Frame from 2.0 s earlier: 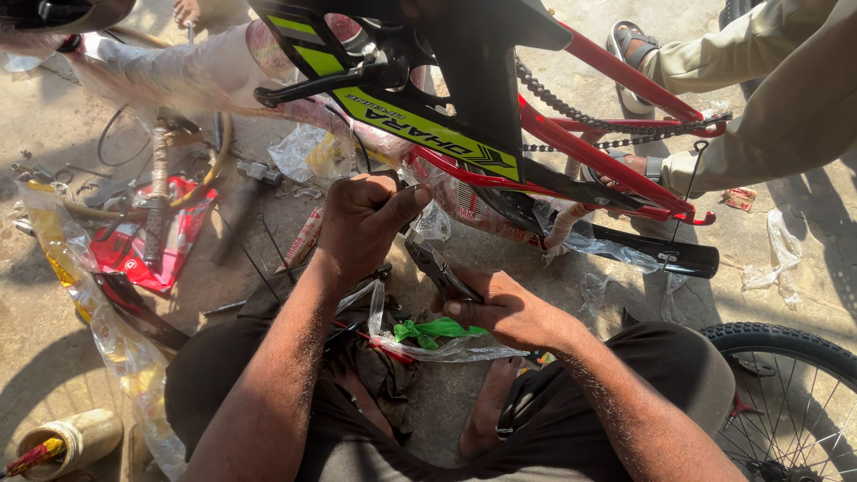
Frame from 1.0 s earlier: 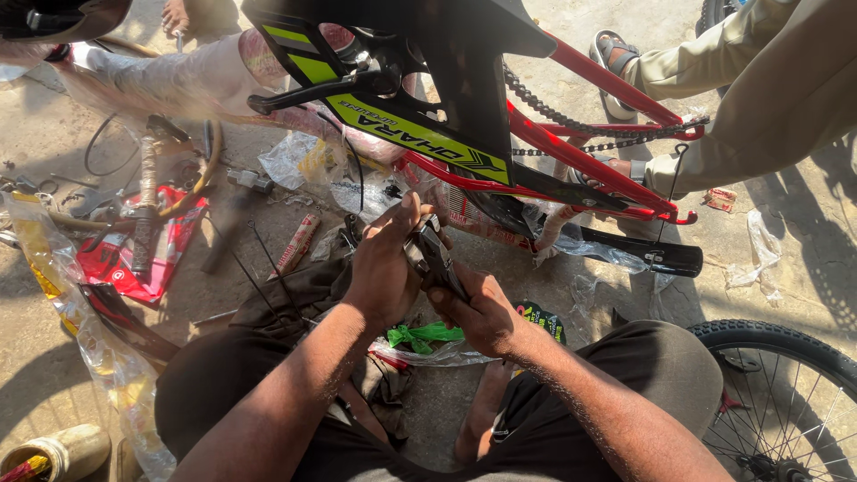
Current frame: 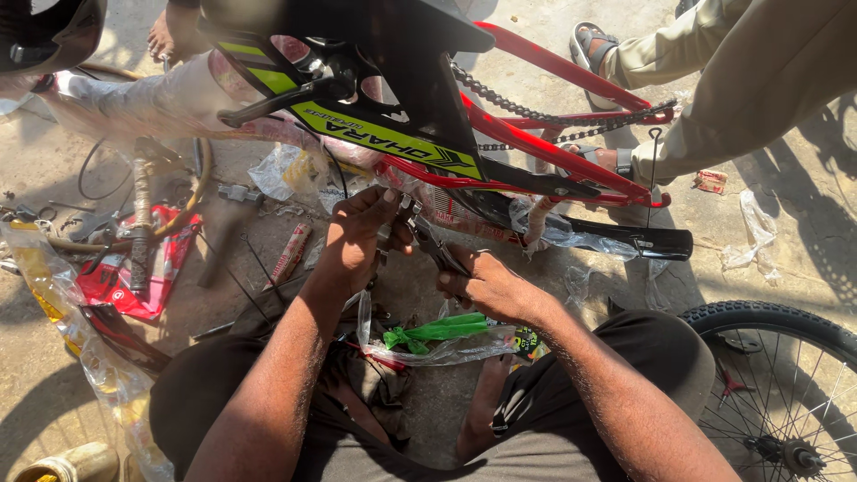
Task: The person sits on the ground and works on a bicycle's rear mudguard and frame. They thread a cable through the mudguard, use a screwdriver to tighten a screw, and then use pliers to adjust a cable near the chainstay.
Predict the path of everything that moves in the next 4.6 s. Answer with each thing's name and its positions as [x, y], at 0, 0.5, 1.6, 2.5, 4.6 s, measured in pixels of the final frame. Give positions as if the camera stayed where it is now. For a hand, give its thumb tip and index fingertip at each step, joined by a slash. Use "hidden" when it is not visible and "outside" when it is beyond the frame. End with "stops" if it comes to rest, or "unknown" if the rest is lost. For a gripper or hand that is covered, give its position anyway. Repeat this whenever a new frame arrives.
red and black bicycle frame: [404, 141] [404, 141] [404, 141] [404, 141] [449, 174]
left hand: [393, 189]/[408, 205] [393, 192]/[407, 214] [404, 195]/[414, 214] [386, 213]/[396, 222] [406, 167]/[426, 156]
right hand: [442, 281]/[446, 278] [450, 265]/[449, 250] [435, 267]/[421, 245] [413, 266]/[412, 276] [438, 298]/[446, 292]

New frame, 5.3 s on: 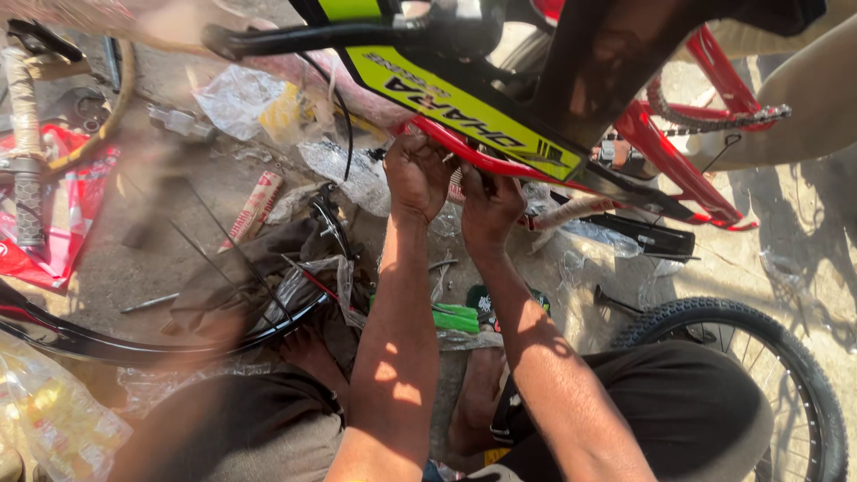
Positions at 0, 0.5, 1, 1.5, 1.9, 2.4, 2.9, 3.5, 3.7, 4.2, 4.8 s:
red and black bicycle frame: [475, 120] [494, 126] [494, 131] [468, 136] [465, 139] [457, 159] [437, 137] [466, 117] [476, 112] [492, 111] [478, 124]
left hand: [417, 137]/[440, 127] [440, 114]/[452, 109] [441, 118]/[452, 112] [428, 117]/[446, 109] [413, 110]/[436, 106] [412, 124]/[424, 135] [415, 103]/[429, 96] [441, 127]/[445, 101] [436, 123]/[452, 101] [458, 131]/[461, 117] [466, 163]/[466, 135]
right hand: [469, 165]/[477, 156] [479, 170]/[485, 158] [473, 171]/[485, 157] [471, 171]/[471, 161] [469, 174]/[469, 166] [472, 176]/[472, 164] [462, 172]/[466, 156] [465, 168]/[474, 148] [457, 164]/[475, 142] [464, 144]/[475, 138] [485, 171]/[487, 163]

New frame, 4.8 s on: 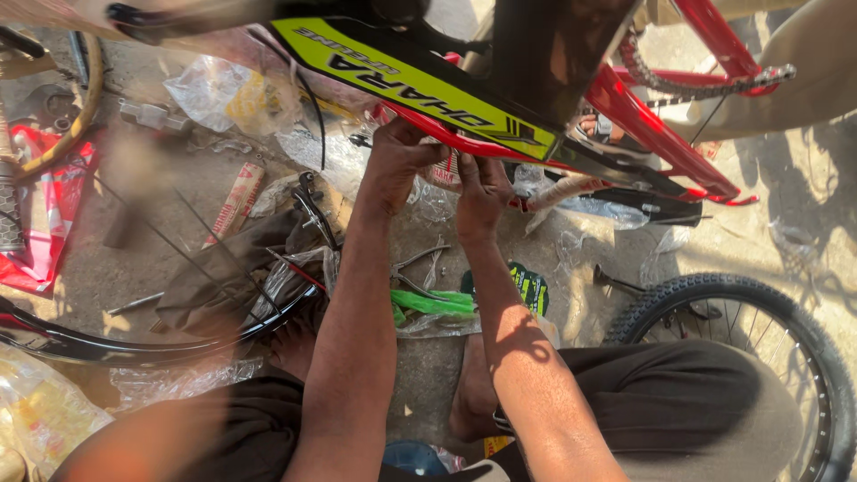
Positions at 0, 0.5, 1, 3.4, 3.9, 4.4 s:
metal pliers: [423, 258] [433, 253] [442, 247] [450, 206] [437, 202] [445, 200]
red and black bicycle frame: [455, 107] [441, 109] [437, 82] hidden hidden hidden
left hand: [445, 150]/[444, 120] [423, 107]/[435, 100] [423, 98]/[433, 96] unknown
right hand: [467, 158]/[470, 149] [408, 280]/[406, 265] [418, 252]/[436, 226] [435, 251]/[411, 188] [440, 221]/[411, 181] [450, 231]/[405, 185]

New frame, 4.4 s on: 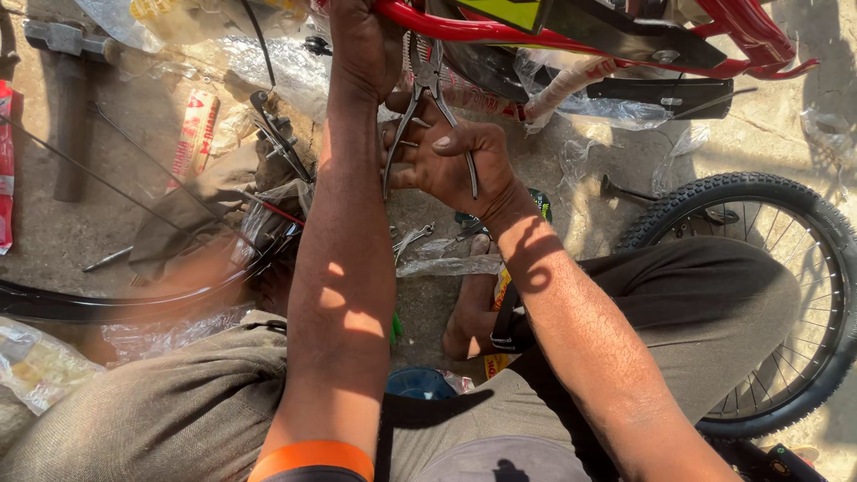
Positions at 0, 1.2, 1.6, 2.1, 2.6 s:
metal pliers: [427, 88] hidden [437, 65] [450, 90] [487, 111]
red and black bicycle frame: hidden outside [386, 8] outside [433, 18]
right hand: [441, 142]/[385, 93] [422, 62]/[436, 37] [401, 59]/[416, 39] [431, 41]/[438, 36] [451, 153]/[500, 89]

